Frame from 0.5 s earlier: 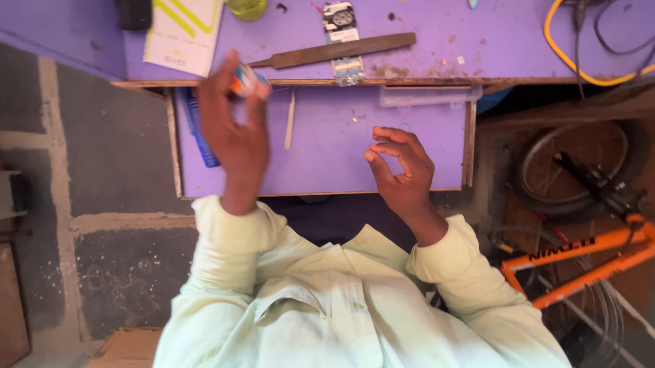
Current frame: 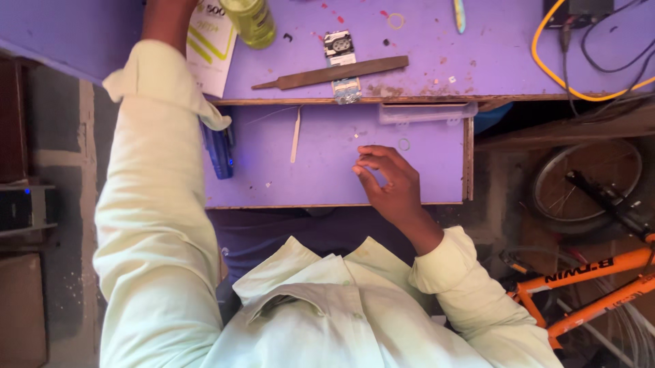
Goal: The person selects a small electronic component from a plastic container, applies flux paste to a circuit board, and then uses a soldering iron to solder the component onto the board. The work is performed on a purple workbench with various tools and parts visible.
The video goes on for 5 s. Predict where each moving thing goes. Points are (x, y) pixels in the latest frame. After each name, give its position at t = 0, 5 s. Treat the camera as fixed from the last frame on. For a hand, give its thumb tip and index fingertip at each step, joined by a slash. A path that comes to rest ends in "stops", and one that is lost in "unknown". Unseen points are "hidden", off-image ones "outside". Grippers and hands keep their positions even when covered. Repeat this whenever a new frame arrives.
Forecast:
left hand: (163, 8)/(153, 13) (314, 220)/(314, 217)
right hand: (356, 169)/(361, 162) (554, 34)/(554, 39)

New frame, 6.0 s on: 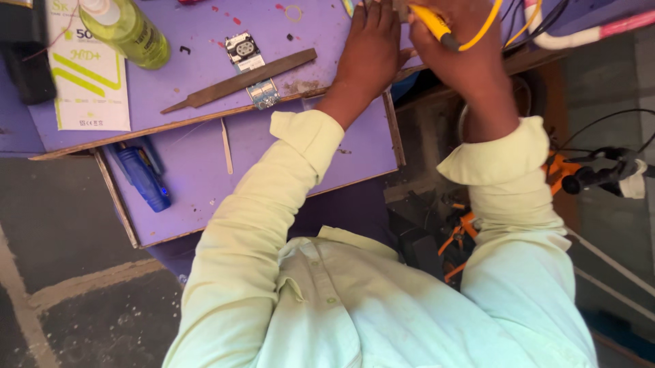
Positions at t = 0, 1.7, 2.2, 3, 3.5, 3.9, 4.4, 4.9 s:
yellow soldering iron: (428, 20) (459, 112) (393, 143) (376, 142) (377, 144) (387, 195) (331, 207) (321, 204)
round brass soldering tip cleaner: hidden hidden hidden (290, 169) (291, 170) (289, 164) (283, 157) (283, 159)
right hand: (425, 19)/(422, 6) (483, 116)/(460, 113) (382, 141)/(393, 128) (365, 139)/(375, 128) (366, 143)/(378, 131) (375, 195)/(381, 182) (324, 205)/(313, 194) (318, 207)/(305, 197)

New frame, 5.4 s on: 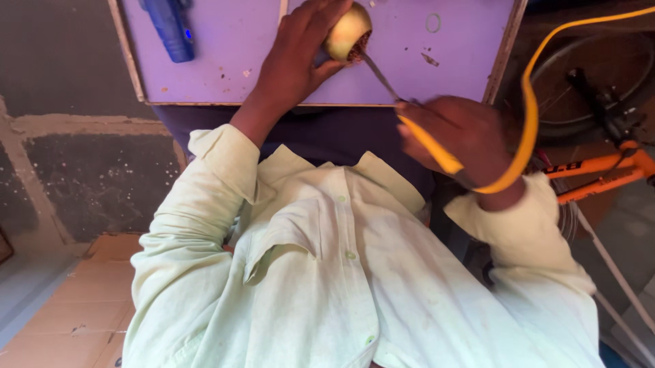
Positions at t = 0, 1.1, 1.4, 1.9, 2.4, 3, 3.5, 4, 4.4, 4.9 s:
yellow soldering iron: (416, 130) (457, 87) (459, 93) (408, 114) (421, 120) (406, 95) (484, 107) (473, 112) (423, 103) (426, 115)
right hand: (396, 118)/(391, 97) (463, 68)/(444, 70) (469, 76)/(449, 77) (402, 127)/(406, 111) (402, 142)/(403, 130) (400, 126)/(402, 115) (504, 101)/(491, 102) (497, 102)/(482, 105) (427, 100)/(416, 82) (409, 101)/(403, 88)

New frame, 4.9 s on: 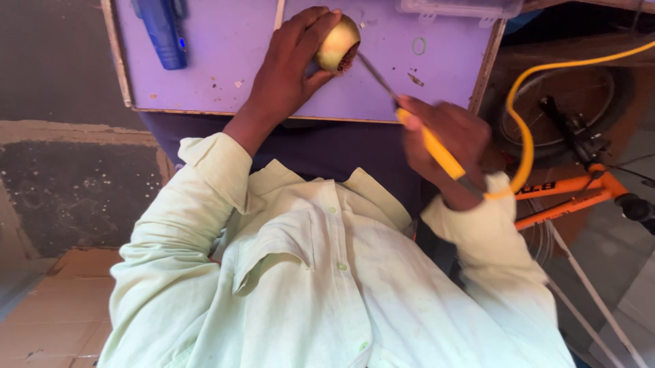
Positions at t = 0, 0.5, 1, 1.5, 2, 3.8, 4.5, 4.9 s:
yellow soldering iron: (416, 127) (380, 128) (395, 124) (378, 145) (439, 121) (510, 109) (507, 119) (509, 112)
round brass soldering tip cleaner: (338, 44) (338, 47) (341, 44) (341, 44) (339, 44) hidden outside outside
right hand: (400, 113)/(395, 102) (374, 114)/(371, 98) (373, 111)/(366, 96) (372, 124)/(367, 107) (451, 128)/(444, 117) (536, 102)/(523, 98) (535, 110)/(521, 104) (537, 107)/(522, 99)

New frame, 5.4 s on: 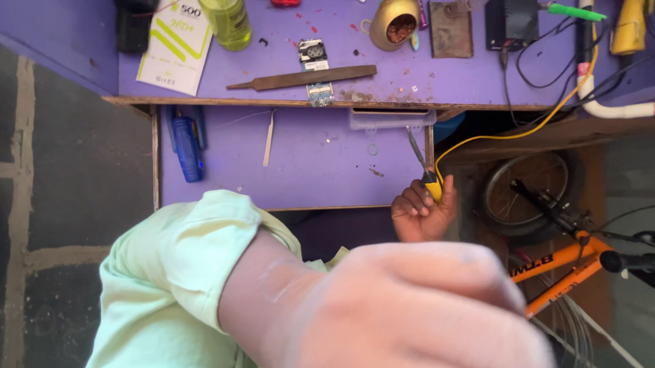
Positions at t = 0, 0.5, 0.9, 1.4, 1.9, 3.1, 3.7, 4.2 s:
yellow soldering iron: (432, 185) (433, 181) (433, 183) (404, 172) (413, 150) (406, 159) stops
left hand: outside (396, 328)/(383, 318) (401, 315)/(442, 304) (374, 350)/(373, 333) (392, 294)/(384, 280) (321, 220)/(314, 218) (318, 212)/(312, 210) (319, 214)/(314, 211)
right hand: (452, 178)/(433, 172) (453, 174)/(433, 168) (449, 178)/(433, 170) (422, 170)/(403, 162) (418, 161)/(411, 139) (414, 162)/(403, 150) (417, 161)/(404, 147) (408, 163)/(405, 148)

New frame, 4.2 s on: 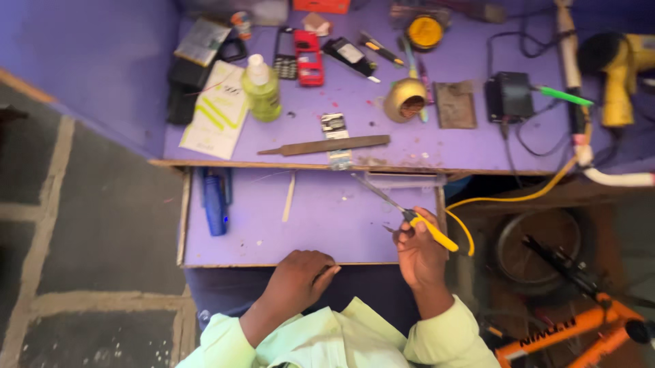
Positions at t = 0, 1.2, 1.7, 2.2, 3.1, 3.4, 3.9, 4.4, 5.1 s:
yellow soldering iron: (419, 222) (414, 228) (411, 247) (409, 245) (423, 229) (429, 229) (430, 226) (436, 225) (404, 231)
left hand: (337, 275)/(331, 271) (337, 275)/(331, 272) (342, 275)/(335, 271) (340, 254)/(335, 251) (346, 185)/(341, 177) (346, 185)/(342, 178) (345, 183)/(341, 176) (343, 183)/(340, 174) (342, 182)/(339, 179)
right hand: (422, 227)/(418, 212) (416, 231)/(413, 217) (404, 254)/(416, 236) (401, 248)/(415, 232) (416, 226)/(431, 218) (422, 226)/(441, 220) (424, 225)/(441, 219) (431, 225)/(446, 218) (399, 229)/(414, 219)

